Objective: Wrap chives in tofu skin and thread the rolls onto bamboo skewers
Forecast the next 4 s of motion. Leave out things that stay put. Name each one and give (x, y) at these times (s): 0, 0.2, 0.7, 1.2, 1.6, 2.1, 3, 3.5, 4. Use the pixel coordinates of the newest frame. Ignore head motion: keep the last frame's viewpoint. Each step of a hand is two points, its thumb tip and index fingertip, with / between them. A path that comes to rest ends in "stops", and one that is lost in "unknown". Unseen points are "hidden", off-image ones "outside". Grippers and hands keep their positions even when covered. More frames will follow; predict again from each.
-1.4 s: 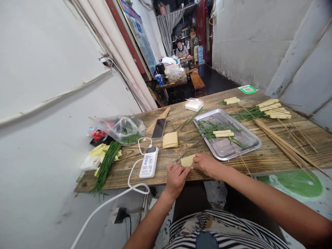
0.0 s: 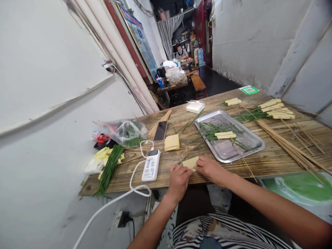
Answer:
left hand: (191, 172)/(194, 173) (192, 172)/(193, 173) (191, 170)/(193, 173) (190, 171)/(192, 171) (190, 173)/(193, 169) (190, 172)/(193, 169) (190, 169)/(193, 173) (190, 171)/(193, 167) (191, 174)/(192, 166)
right hand: (196, 172)/(198, 173) (196, 171)/(199, 173) (195, 168)/(201, 172) (196, 166)/(200, 171) (197, 169)/(199, 170) (198, 169)/(199, 170) (196, 170)/(198, 170) (195, 167)/(197, 170) (196, 179)/(191, 167)

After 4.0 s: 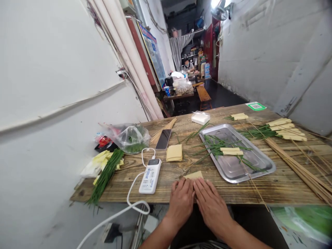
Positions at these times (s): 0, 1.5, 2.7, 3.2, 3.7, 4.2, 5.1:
bamboo skewer with tofu rolls: (232, 151) (232, 151) (242, 150) (202, 190) (200, 186) (200, 185) (199, 182)
left hand: (192, 191)/(194, 182) (193, 187)/(193, 174) (189, 175)/(194, 173) (190, 173)/(193, 173) (191, 173)/(197, 171) stops
right hand: (198, 198)/(192, 184) (194, 185)/(189, 170) (264, 173)/(259, 165) (222, 211)/(214, 202) (219, 207)/(210, 199) (217, 204)/(209, 198) (215, 201)/(208, 196)

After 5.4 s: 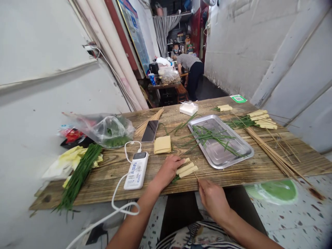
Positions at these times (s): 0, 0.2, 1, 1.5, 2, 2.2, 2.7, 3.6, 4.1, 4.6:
tofu skin wrapped around chives: (185, 161) (184, 161) (183, 162) (192, 153) (191, 150) (188, 150) stops
bamboo skewer with tofu rolls: (188, 170) (187, 168) (186, 166) (194, 156) (194, 154) stops
flat square tofu skin sheet: hidden hidden hidden hidden hidden hidden (157, 143) (168, 152) (174, 176) (175, 174)
left hand: (182, 164)/(188, 162) (182, 164)/(188, 162) (182, 172)/(179, 161) (190, 161)/(190, 153) (188, 162)/(189, 153) (182, 172)/(184, 175) (179, 173)/(178, 184) (163, 181)/(166, 175) (175, 191)/(178, 181) (179, 189)/(180, 174)
right hand: (202, 184)/(197, 184) (202, 182)/(195, 180) (199, 178)/(195, 180) (208, 172)/(205, 171) (234, 145)/(233, 150) (221, 140)/(221, 145) (167, 148)/(166, 147) (173, 139)/(177, 141) (186, 186)/(181, 189) unknown

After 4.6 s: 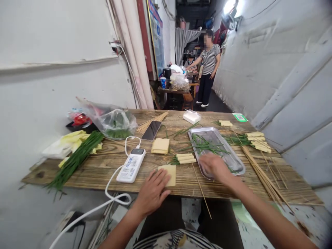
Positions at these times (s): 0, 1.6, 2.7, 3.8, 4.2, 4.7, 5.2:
flat square tofu skin sheet: (168, 175) (187, 175) stops
small bunch of chives: hidden (211, 147) (210, 157) (214, 151) (211, 150) (199, 148) (206, 151)
left hand: (169, 191)/(172, 177) (211, 147)/(211, 149) (211, 146)/(213, 146) (214, 150)/(216, 153) (215, 150)/(213, 153) (204, 147)/(202, 150) (208, 152)/(208, 156)

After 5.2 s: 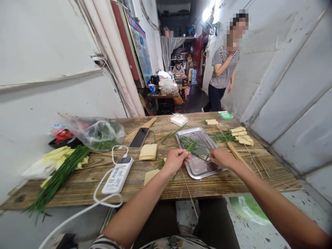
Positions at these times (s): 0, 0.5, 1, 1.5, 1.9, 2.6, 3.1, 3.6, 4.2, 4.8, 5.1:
small bunch of chives: (188, 151) (201, 155) (200, 154) (199, 154) (199, 159) (197, 147) (183, 144) (196, 156) (198, 155) (196, 157) (195, 162)
left hand: (191, 151)/(191, 155) (202, 154)/(203, 161) (203, 152)/(199, 161) (203, 152)/(200, 159) (203, 156)/(199, 165) (199, 149)/(198, 157) (186, 143)/(188, 149) (200, 155)/(201, 164) (201, 157)/(197, 166) (200, 158)/(194, 169) (199, 162)/(197, 172)
right hand: (213, 157)/(213, 160) (209, 152)/(207, 155) (206, 151)/(207, 153) (206, 152)/(204, 156) (202, 152)/(200, 154) (199, 141)/(198, 145) (217, 144)/(217, 147) (200, 153)/(202, 157) (199, 155)/(200, 161) (200, 151)/(200, 156) (196, 157)/(197, 160)

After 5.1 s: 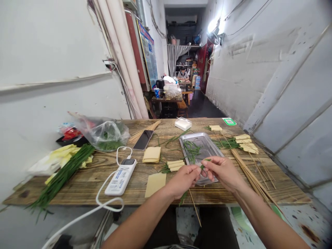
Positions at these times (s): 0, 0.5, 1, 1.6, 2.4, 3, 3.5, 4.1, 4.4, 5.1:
small bunch of chives: (200, 168) (172, 156) (170, 157) (186, 175) (180, 172) (185, 173) (187, 173) (189, 173) (186, 167) (183, 168)
left hand: (206, 168)/(202, 178) (175, 152)/(177, 161) (173, 155)/(174, 165) (190, 164)/(193, 169) (184, 158)/(183, 163) (189, 160)/(188, 165) unknown
right hand: (202, 163)/(202, 166) (193, 145)/(196, 147) (203, 148)/(207, 152) (197, 170)/(188, 165) (207, 156)/(207, 159) (198, 157)/(200, 161) (194, 169)/(194, 173) (195, 181)/(197, 184) (211, 184)/(212, 191) (210, 149)/(209, 151)

